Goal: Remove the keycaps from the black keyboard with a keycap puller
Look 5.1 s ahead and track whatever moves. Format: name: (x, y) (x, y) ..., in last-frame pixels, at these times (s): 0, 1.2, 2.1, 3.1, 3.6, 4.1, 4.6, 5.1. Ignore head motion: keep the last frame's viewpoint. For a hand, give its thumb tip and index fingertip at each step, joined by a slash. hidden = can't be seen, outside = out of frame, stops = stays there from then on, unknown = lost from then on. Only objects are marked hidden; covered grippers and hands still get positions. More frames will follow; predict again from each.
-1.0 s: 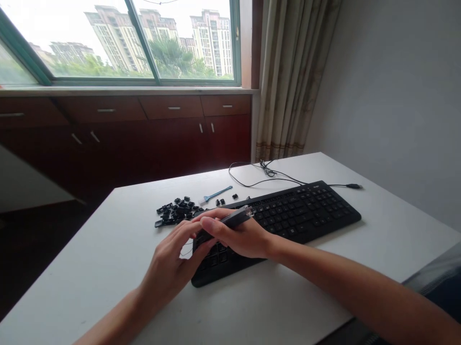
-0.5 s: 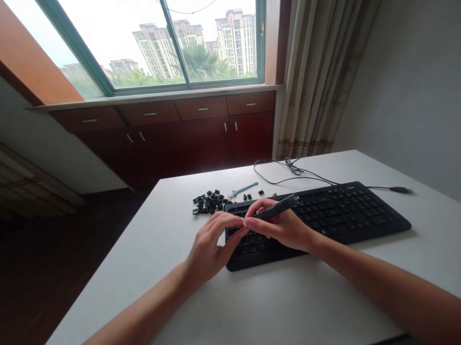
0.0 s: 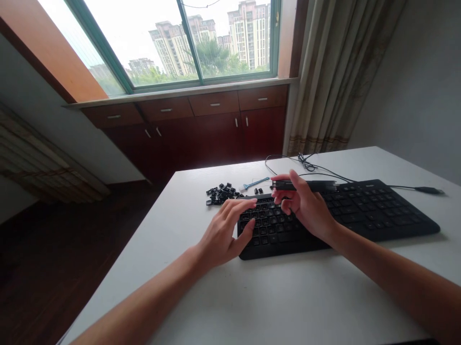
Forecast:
black keycap puller with wire loop: (297, 186) (298, 190) (289, 202) (270, 208) (278, 204) (272, 205) (281, 207) (282, 204)
left hand: (250, 225)/(257, 203) (257, 268)/(266, 199) (271, 253)/(279, 245) (271, 248)/(279, 246) (272, 248)/(273, 241) (277, 250)/(277, 245) (273, 248)/(280, 244) (276, 248)/(279, 242)
right hand: (290, 172)/(271, 181) (277, 188)/(275, 202) (266, 196)/(283, 225) (249, 207)/(271, 222) (258, 203)/(277, 220) (252, 209)/(267, 225) (260, 208)/(275, 226) (263, 201)/(276, 224)

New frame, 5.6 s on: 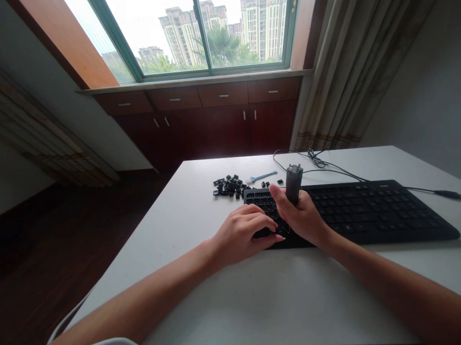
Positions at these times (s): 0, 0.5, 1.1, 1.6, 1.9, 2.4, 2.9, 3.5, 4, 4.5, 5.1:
black keycap puller with wire loop: (292, 195) (286, 199) (277, 201) (287, 200) (284, 203) (286, 201) (286, 208) (289, 203) (310, 188) (308, 189) (317, 183)
small black keycap: hidden hidden hidden hidden hidden hidden hidden hidden (256, 201) (224, 182) hidden
left hand: (282, 241)/(275, 233) (283, 249)/(280, 244) (283, 245)/(286, 243) (281, 242)/(273, 239) (282, 241)/(275, 238) (281, 241)/(277, 239) (279, 243)/(293, 242) (278, 246)/(294, 243) (252, 208)/(262, 202) (224, 181)/(226, 177) (247, 206)/(244, 180)
right hand: (271, 190)/(286, 213) (266, 199)/(280, 215) (256, 202)/(281, 218) (263, 202)/(284, 218) (261, 203)/(284, 217) (262, 204)/(283, 219) (262, 209)/(286, 221) (266, 202)/(289, 217) (286, 179)/(297, 213) (283, 184)/(297, 216) (291, 176)/(304, 206)

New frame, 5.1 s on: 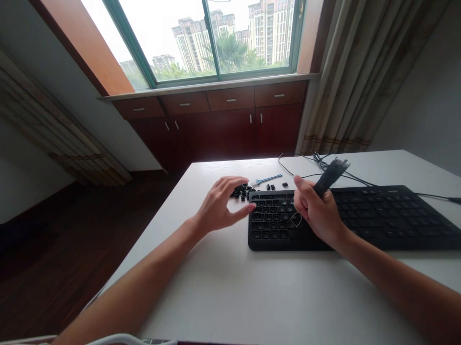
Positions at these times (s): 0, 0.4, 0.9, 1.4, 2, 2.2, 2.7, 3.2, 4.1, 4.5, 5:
black keycap puller with wire loop: (322, 186) (324, 185) (325, 186) (323, 186) (322, 186) (322, 186) (320, 186) (320, 186) (329, 183) (324, 184) (298, 194)
black wired keyboard: (353, 218) (353, 218) (353, 218) (353, 218) (353, 218) (353, 218) (353, 218) (353, 218) (338, 219) (337, 220) (347, 222)
left hand: (252, 207)/(250, 182) (264, 256)/(268, 189) (248, 221)/(248, 212) (248, 202)/(253, 193) (244, 193)/(248, 190) (247, 194)/(253, 191) (253, 188)/(263, 184) (265, 215)/(266, 185) (251, 258)/(269, 191) (249, 259)/(267, 198) (276, 230)/(278, 228)
right hand: (296, 178)/(308, 209) (298, 177)/(310, 207) (300, 179)/(312, 207) (297, 179)/(310, 208) (297, 180)/(310, 208) (297, 180)/(309, 209) (294, 181)/(307, 211) (294, 180)/(307, 212) (303, 175)/(314, 203) (298, 176)/(309, 204) (276, 190)/(288, 214)

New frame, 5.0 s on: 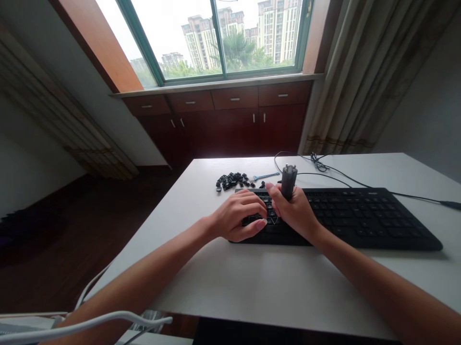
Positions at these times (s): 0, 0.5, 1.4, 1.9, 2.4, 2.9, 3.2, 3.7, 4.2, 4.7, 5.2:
black keycap puller with wire loop: (287, 191) (285, 192) (275, 188) (277, 192) (266, 193) (273, 193) (275, 191) (277, 191) (285, 181) (289, 180) (300, 176)
small black keycap: hidden hidden hidden hidden hidden hidden hidden hidden hidden (266, 220) (234, 182)
left hand: (264, 223)/(267, 222) (263, 224)/(267, 229) (266, 224)/(270, 228) (266, 226)/(271, 230) (268, 231)/(260, 236) (269, 230)/(278, 229) (268, 231)/(279, 229) (269, 231)/(280, 229) (269, 233)/(278, 223) (262, 227)/(271, 218) (235, 185)/(233, 180)
right hand: (267, 186)/(278, 209) (268, 186)/(278, 207) (260, 186)/(275, 204) (257, 194)/(271, 207) (248, 194)/(267, 209) (255, 192)/(272, 207) (256, 190)/(271, 205) (257, 189)/(272, 205) (267, 175)/(275, 201) (271, 173)/(278, 201) (280, 168)/(287, 197)

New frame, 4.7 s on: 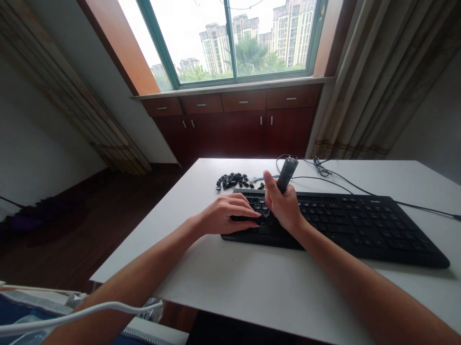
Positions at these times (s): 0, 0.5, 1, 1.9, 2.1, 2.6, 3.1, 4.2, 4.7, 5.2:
black keycap puller with wire loop: (283, 182) (294, 178) (285, 182) (269, 187) (269, 187) (266, 188) (264, 190) (266, 187) (266, 186) (260, 190)
small black keycap: (259, 220) (233, 182) hidden hidden hidden hidden hidden hidden hidden hidden
left hand: (254, 227)/(264, 218) (234, 184)/(233, 179) (252, 206)/(257, 200) (255, 219)/(261, 216) stops
right hand: (265, 174)/(272, 202) (274, 169)/(281, 198) (265, 175)/(274, 200) (253, 184)/(266, 203) (254, 182)/(264, 203) (250, 185)/(266, 202) (250, 188)/(265, 203) (251, 184)/(267, 201) (251, 182)/(267, 200) (248, 189)/(260, 201)

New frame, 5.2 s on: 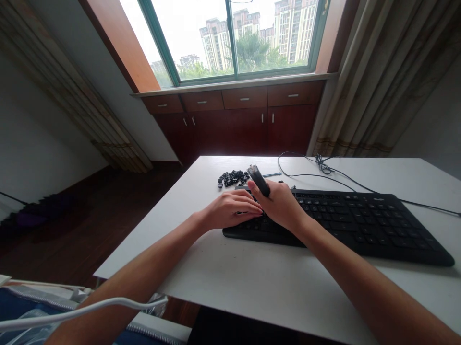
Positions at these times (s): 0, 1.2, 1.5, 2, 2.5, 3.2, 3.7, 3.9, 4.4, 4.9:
black keycap puller with wire loop: (263, 188) (265, 188) (261, 186) (275, 182) (287, 177) (286, 174) stops
small black keycap: hidden hidden hidden hidden (246, 188) (236, 172) (238, 173) hidden hidden hidden
left hand: (257, 217)/(264, 215) (258, 221)/(263, 221) (259, 219)/(267, 222) (256, 216)/(269, 218) (242, 190)/(247, 188) (236, 173)/(236, 174) (237, 172)/(240, 172) (242, 172)/(244, 171) (245, 175)/(248, 173) (260, 210)/(260, 203)
right hand: (250, 186)/(262, 199) (246, 189)/(263, 200) (242, 185)/(260, 201) (254, 176)/(265, 198) (270, 168)/(275, 196) (267, 169)/(275, 194) stops

